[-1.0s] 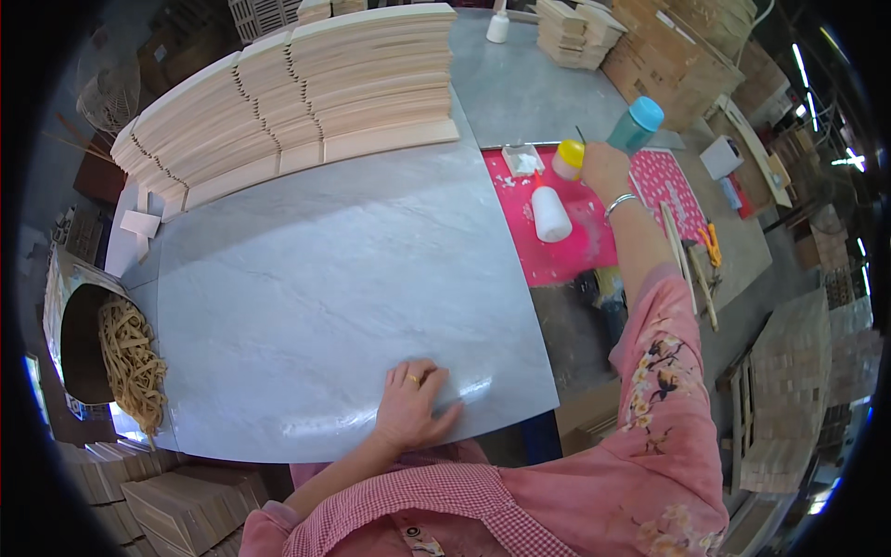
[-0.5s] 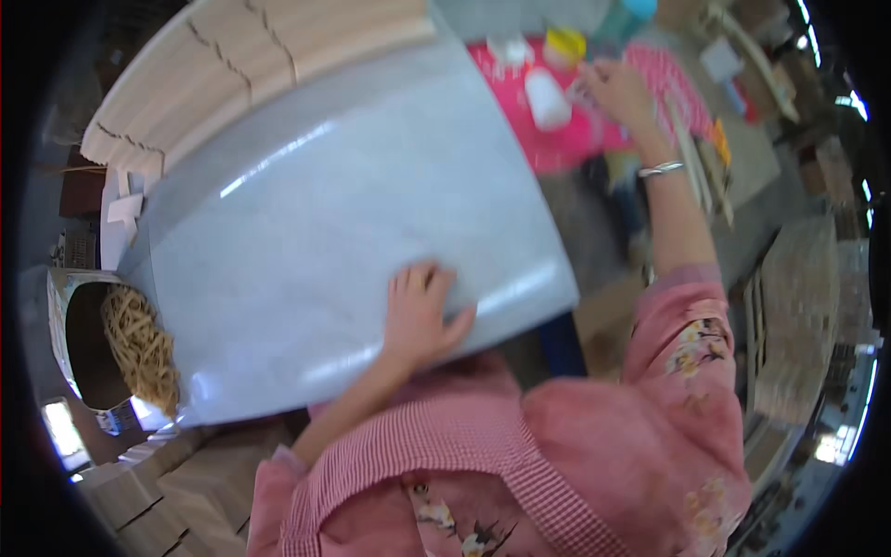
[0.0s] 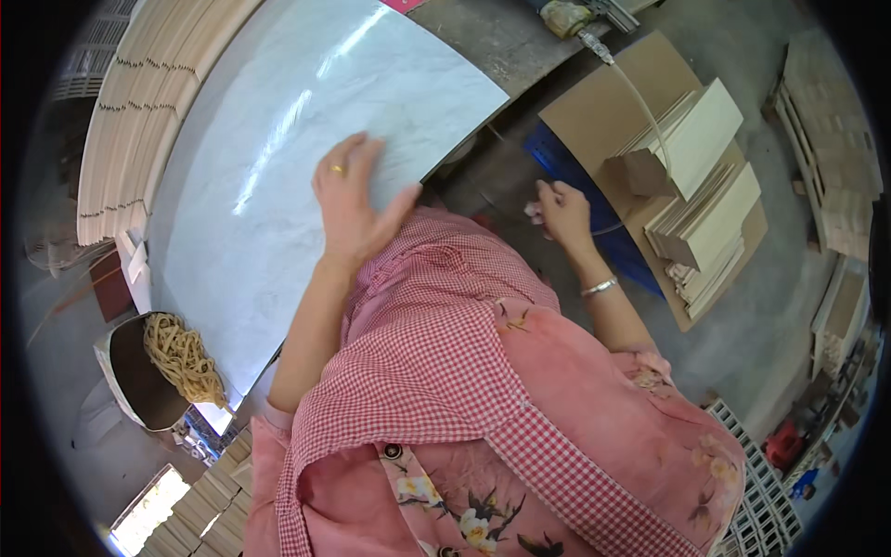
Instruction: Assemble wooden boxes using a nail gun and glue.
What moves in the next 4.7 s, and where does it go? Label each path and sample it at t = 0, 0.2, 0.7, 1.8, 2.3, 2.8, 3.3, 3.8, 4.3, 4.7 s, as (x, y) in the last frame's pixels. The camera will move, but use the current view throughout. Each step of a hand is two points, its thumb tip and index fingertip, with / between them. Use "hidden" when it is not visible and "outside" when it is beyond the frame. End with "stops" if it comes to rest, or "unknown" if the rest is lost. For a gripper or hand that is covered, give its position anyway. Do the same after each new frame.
pink cloth rag: (535, 212) (466, 159) hidden hidden hidden (508, 87) (254, 321) (235, 167) (392, 102) (281, 317)
left hand: (410, 188)/(385, 143) (413, 202)/(410, 154) (441, 204)/(441, 160) (437, 187)/(433, 157) (445, 198)/(431, 144) (328, 203)/(285, 184) (235, 338)/(225, 338) (233, 341)/(252, 345) (229, 335)/(245, 344) (229, 328)/(237, 331)
right hand: (539, 180)/(536, 199) (457, 158)/(466, 152) (500, 187)/(482, 187) (399, 213)/(387, 206) (452, 141)/(443, 127) (499, 117)/(494, 89) (273, 320)/(261, 311) (255, 170)/(255, 164) (399, 142)/(386, 106) (298, 320)/(279, 311)

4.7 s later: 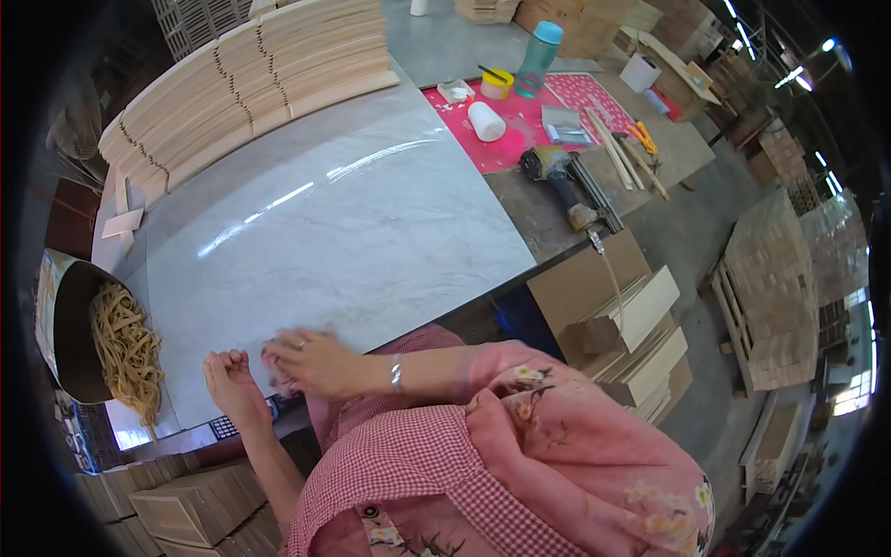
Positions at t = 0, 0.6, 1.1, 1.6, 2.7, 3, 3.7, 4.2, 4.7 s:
pink cloth rag: (278, 368) (341, 209) (520, 94) (521, 123) (521, 123) (521, 123) (521, 123) (521, 123) hidden
white plastic glue bottle: (486, 121) (486, 121) (486, 121) (481, 115) (335, 360) (299, 349) (269, 192) (261, 317) (320, 545)
red nozzle cap: (471, 100) (471, 100) (471, 100) (476, 90) (349, 292) (305, 268) (498, 133) hidden hidden
left hand: (215, 349)/(223, 358) (338, 273)/(358, 252) (267, 345)/(280, 356) (332, 266)/(344, 255) (360, 360)/(350, 316) (286, 358)/(354, 337) (279, 190)/(285, 195) (295, 319)/(261, 306) (341, 535)/(306, 538)
right hand: (294, 378)/(279, 361) (332, 213)/(354, 216) (508, 97)/(523, 104) (462, 123)/(476, 113) (321, 305)/(356, 314) (301, 299)/(315, 304) (490, 143)/(499, 142) (544, 146)/(536, 137) (497, 149)/(485, 146)

